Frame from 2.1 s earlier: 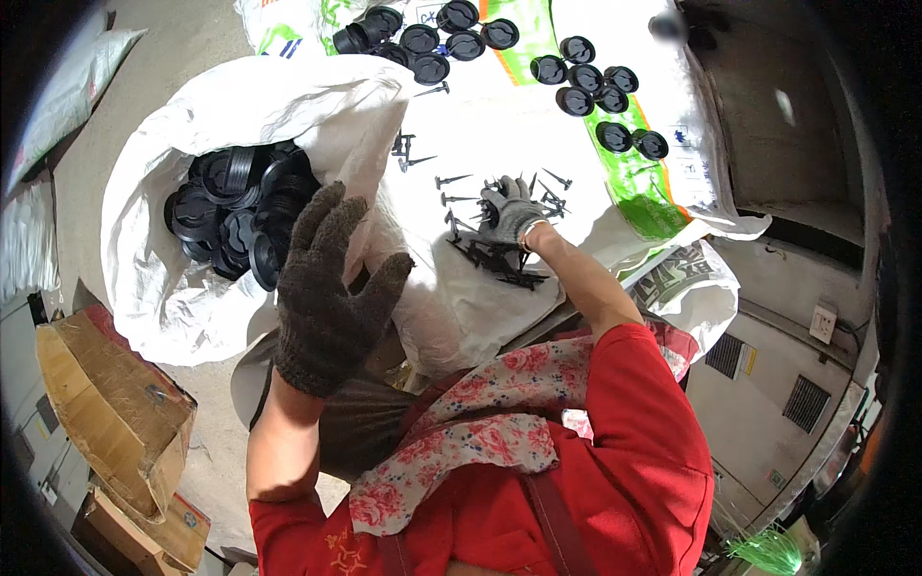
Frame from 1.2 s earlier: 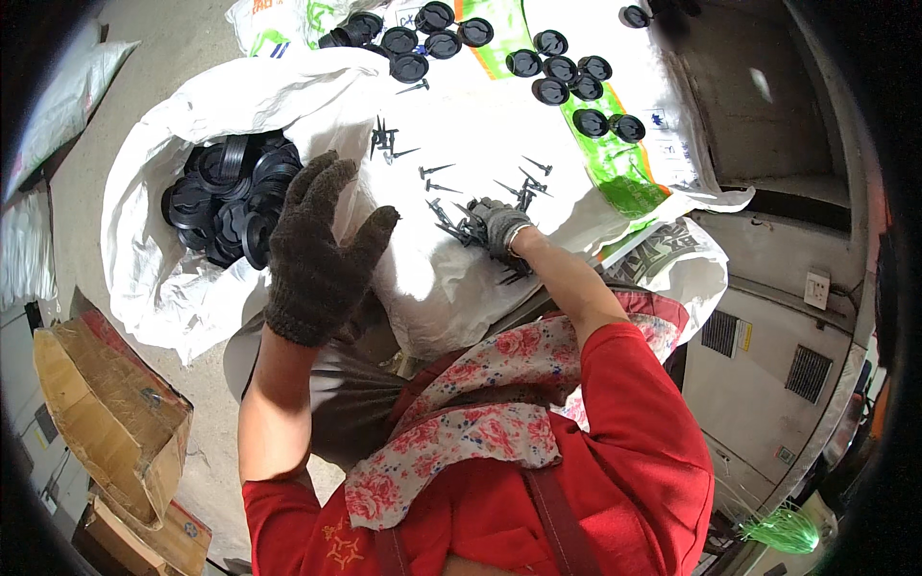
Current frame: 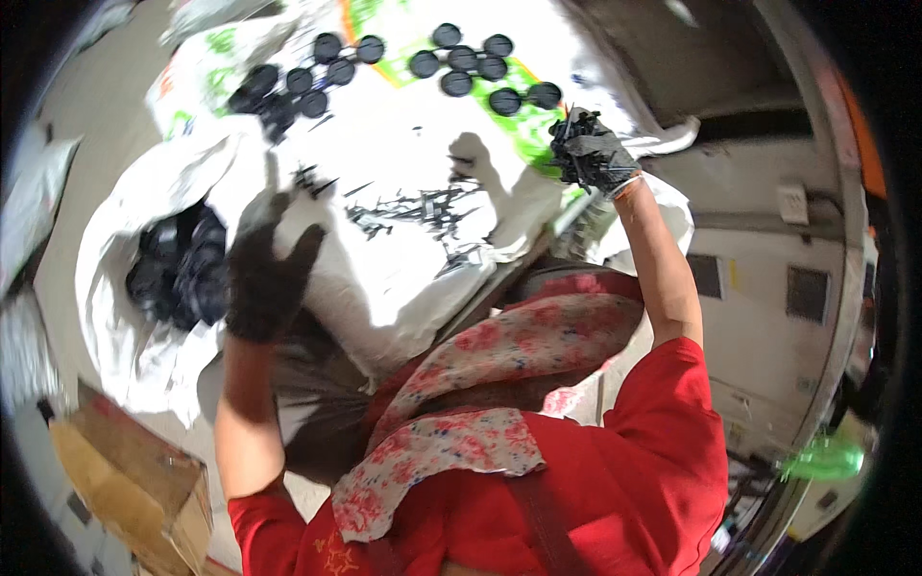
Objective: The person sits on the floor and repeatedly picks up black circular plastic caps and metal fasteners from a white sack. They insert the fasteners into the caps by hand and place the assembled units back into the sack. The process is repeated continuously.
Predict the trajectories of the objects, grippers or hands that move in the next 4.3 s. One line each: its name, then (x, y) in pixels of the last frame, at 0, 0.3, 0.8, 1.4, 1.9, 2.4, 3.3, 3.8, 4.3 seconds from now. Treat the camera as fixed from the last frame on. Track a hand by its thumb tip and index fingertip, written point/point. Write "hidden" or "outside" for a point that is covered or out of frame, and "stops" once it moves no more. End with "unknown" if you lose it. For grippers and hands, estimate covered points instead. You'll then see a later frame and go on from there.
long wooden stick: hidden (616, 380) (616, 380) (616, 380) (616, 380) (616, 380) (616, 380) (741, 261) (703, 276)
small white sack with gray lettering: (641, 230) (641, 230) (641, 230) (641, 230) (641, 230) (641, 230) (620, 239) (650, 230) (635, 237)
handful of black pins: (579, 147) (671, 224) hidden hidden hidden hidden hidden hidden hidden
handful of black pins: (418, 213) (418, 213) (418, 213) (353, 221) (402, 192) (675, 185) hidden hidden hidden
left hand: (314, 231)/(287, 192) (325, 236)/(308, 202) (342, 240)/(319, 199) (309, 256)/(282, 213) (298, 252)/(272, 214) (298, 241)/(277, 207) (335, 243)/(318, 206) (344, 257)/(337, 214) (362, 262)/(357, 216)
right hand: (569, 141)/(569, 132) (662, 215)/(663, 209) (541, 173)/(541, 163) (351, 239)/(369, 209) (393, 207)/(392, 193) (649, 186)/(662, 170) (563, 274)/(569, 264) (636, 245)/(640, 244) (598, 224)/(600, 218)

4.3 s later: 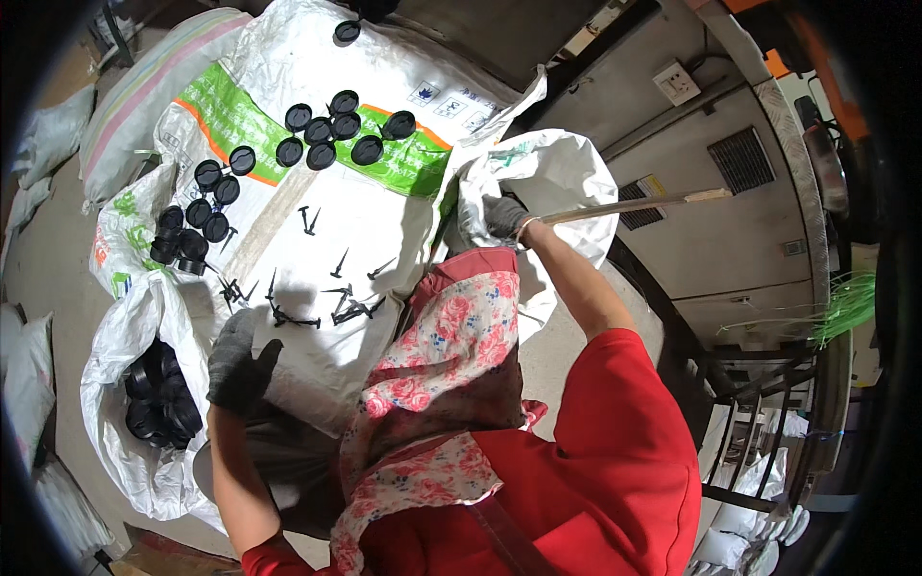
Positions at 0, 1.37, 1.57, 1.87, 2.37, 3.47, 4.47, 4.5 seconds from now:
long wooden stick: (612, 210) (523, 357) (588, 334) (707, 283) (702, 141) (372, 122) (445, 90) (462, 88)
small white sack with gray lettering: (539, 209) (542, 238) (542, 238) (572, 221) (550, 217) stops
left hand: (275, 346)/(255, 312) (268, 352)/(251, 321) (271, 355)/(255, 323) (287, 359)/(272, 322) (290, 380)/(268, 346) (283, 388)/(257, 348) stops
right hand: (498, 215)/(498, 209) (553, 321)/(556, 314) (570, 302)/(555, 284) (668, 262)/(668, 263) (714, 157)/(691, 131) (394, 119)/(392, 120) (457, 85)/(454, 88) (453, 90)/(453, 92)

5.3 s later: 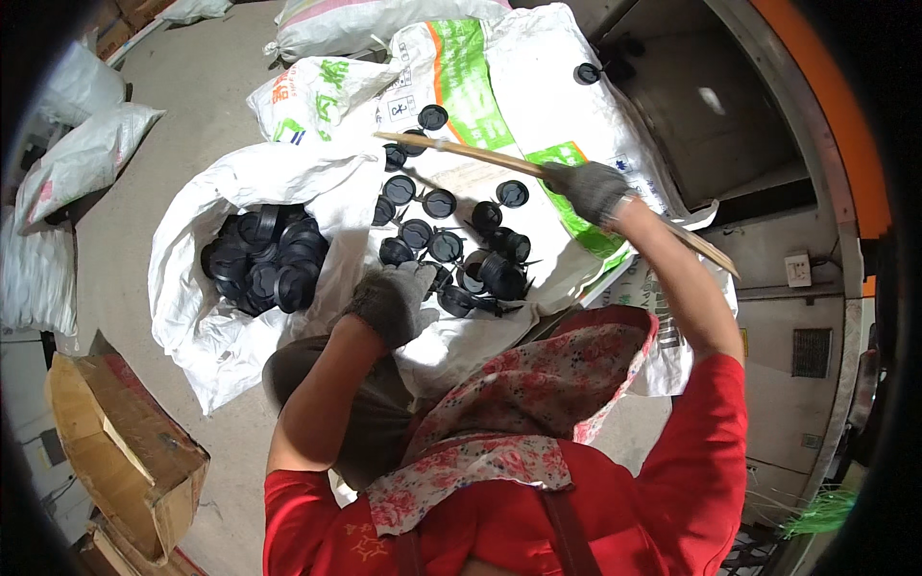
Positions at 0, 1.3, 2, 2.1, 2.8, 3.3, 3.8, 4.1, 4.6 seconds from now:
long wooden stick: (573, 180) (710, 235) (676, 268) (708, 273) (674, 365) (645, 420) hidden hidden hidden
joined pair of black caps: hidden hidden hidden hidden hidden hidden (434, 253) (440, 258) (456, 301)
left hand: (435, 311)/(428, 280) (429, 312)/(423, 274) (413, 307)/(401, 267) (409, 306)/(398, 267) (418, 312)/(413, 271) (374, 243)/(363, 225) (373, 245)/(358, 227) (408, 247)/(375, 217) (409, 280)/(410, 238)
right hand: (570, 186)/(551, 173) (688, 227)/(688, 224) (689, 281)/(680, 269) (718, 287)/(706, 269) (685, 350)/(689, 349) (629, 242)/(629, 238) (450, 271)/(444, 259) (462, 261)/(460, 237) (459, 242)/(443, 259)

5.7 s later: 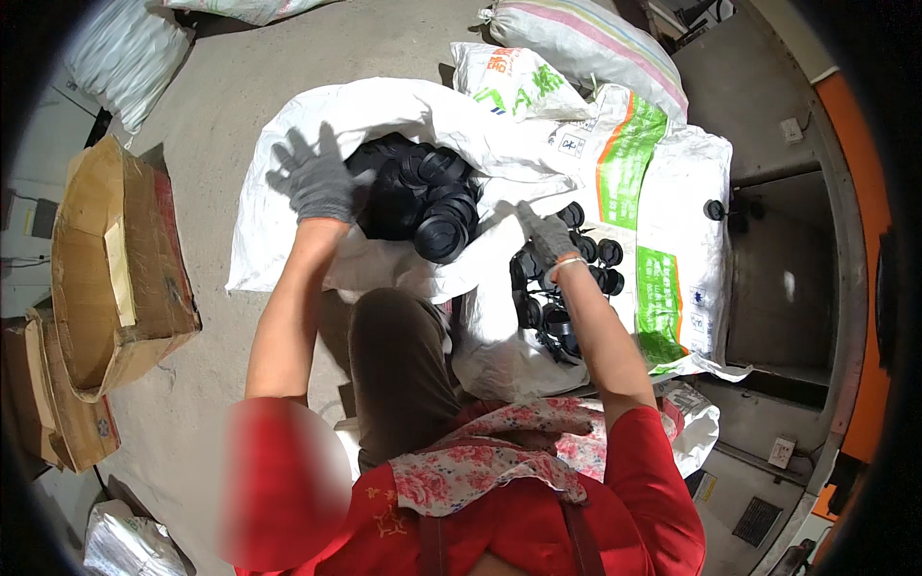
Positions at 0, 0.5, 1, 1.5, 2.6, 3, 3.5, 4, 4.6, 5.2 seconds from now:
large white sack of black caps: (396, 187) (374, 137) (415, 165) (417, 144) (420, 187) stops
joined pair of black caps: hidden hidden hidden hidden (578, 279) (594, 294) (607, 288) (569, 250) hidden hidden
joined pair of black caps: hidden hidden hidden hidden hidden hidden hidden hidden (575, 266) (610, 287)
left hand: (371, 176)/(325, 123) (230, 95)/(228, 93) (324, 113)/(307, 75) (502, 115)/(475, 86) (580, 294)/(590, 235) (597, 283)/(594, 272) (591, 284)/(599, 257) (574, 250)/(572, 229) (536, 233)/(528, 203) (615, 285)/(610, 272)
right hand: (523, 212)/(523, 215) (557, 78)/(552, 78) (560, 144)/(561, 152) (610, 196)/(607, 198) (576, 294)/(572, 280) (609, 316)/(615, 280) (616, 286)/(614, 288) (598, 212)/(600, 183) (568, 274)/(573, 275) (616, 309)/(627, 279)

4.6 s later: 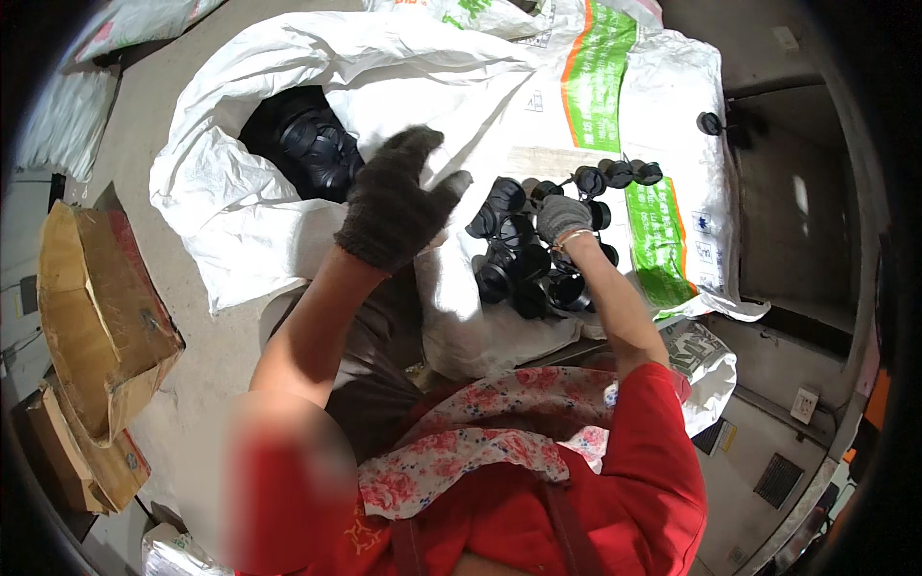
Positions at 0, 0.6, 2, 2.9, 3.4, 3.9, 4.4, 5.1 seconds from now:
joined pair of black caps: (547, 202) (568, 236) (542, 228) hidden hidden hidden hidden hidden
joined pair of black caps: hidden hidden hidden (496, 231) (503, 241) (567, 320) (629, 354) hidden
left hand: (456, 181)/(438, 145) (568, 235)/(569, 213) (526, 252)/(534, 201) (415, 166)/(372, 110) (497, 205)/(472, 160) (554, 255)/(556, 239) (535, 205)/(534, 182) (474, 178)/(436, 124)
right hand: (540, 212)/(547, 212) (583, 262)/(590, 221) (544, 184)/(544, 173) (579, 256)/(589, 233) (496, 247)/(505, 239) (570, 254)/(573, 232) (631, 202)/(629, 229) (541, 225)/(540, 221)

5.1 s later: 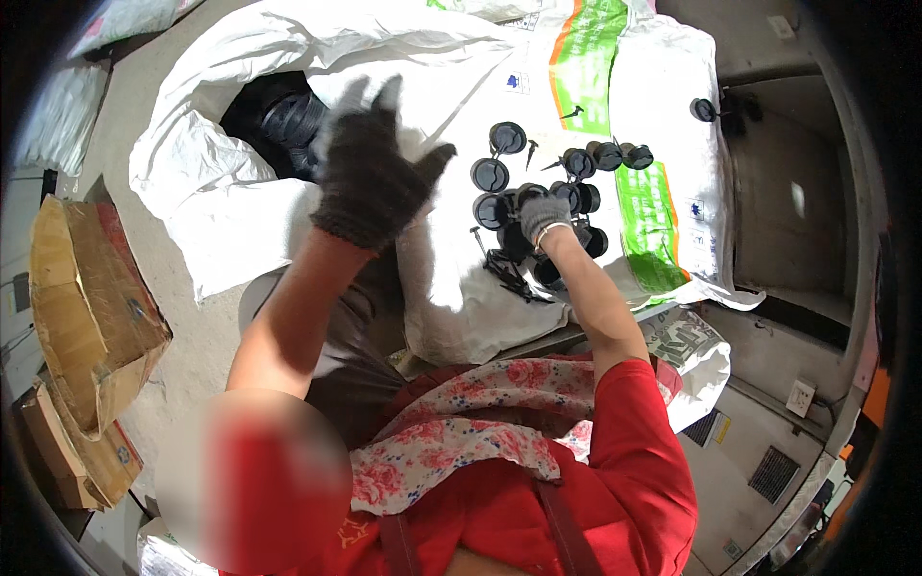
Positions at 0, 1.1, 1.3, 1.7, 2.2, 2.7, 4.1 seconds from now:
joined pair of black caps: (521, 206) (544, 231) (544, 260) (534, 272) (586, 244) hidden hidden
joined pair of black caps: (498, 156) (498, 156) (498, 156) (498, 156) (498, 156) (498, 156) (555, 217)
left hand: (451, 151)/(411, 97) (529, 201)/(544, 204) (536, 262)/(545, 239) (522, 290)/(530, 267) (501, 182)/(493, 166) (391, 148)/(365, 90) (524, 194)/(545, 186)
right hand: (528, 207)/(527, 203) (560, 256)/(572, 222) (573, 257)/(574, 233) (557, 269)/(547, 247) (624, 170)/(624, 217) (513, 139)/(521, 133) (612, 163)/(594, 161)

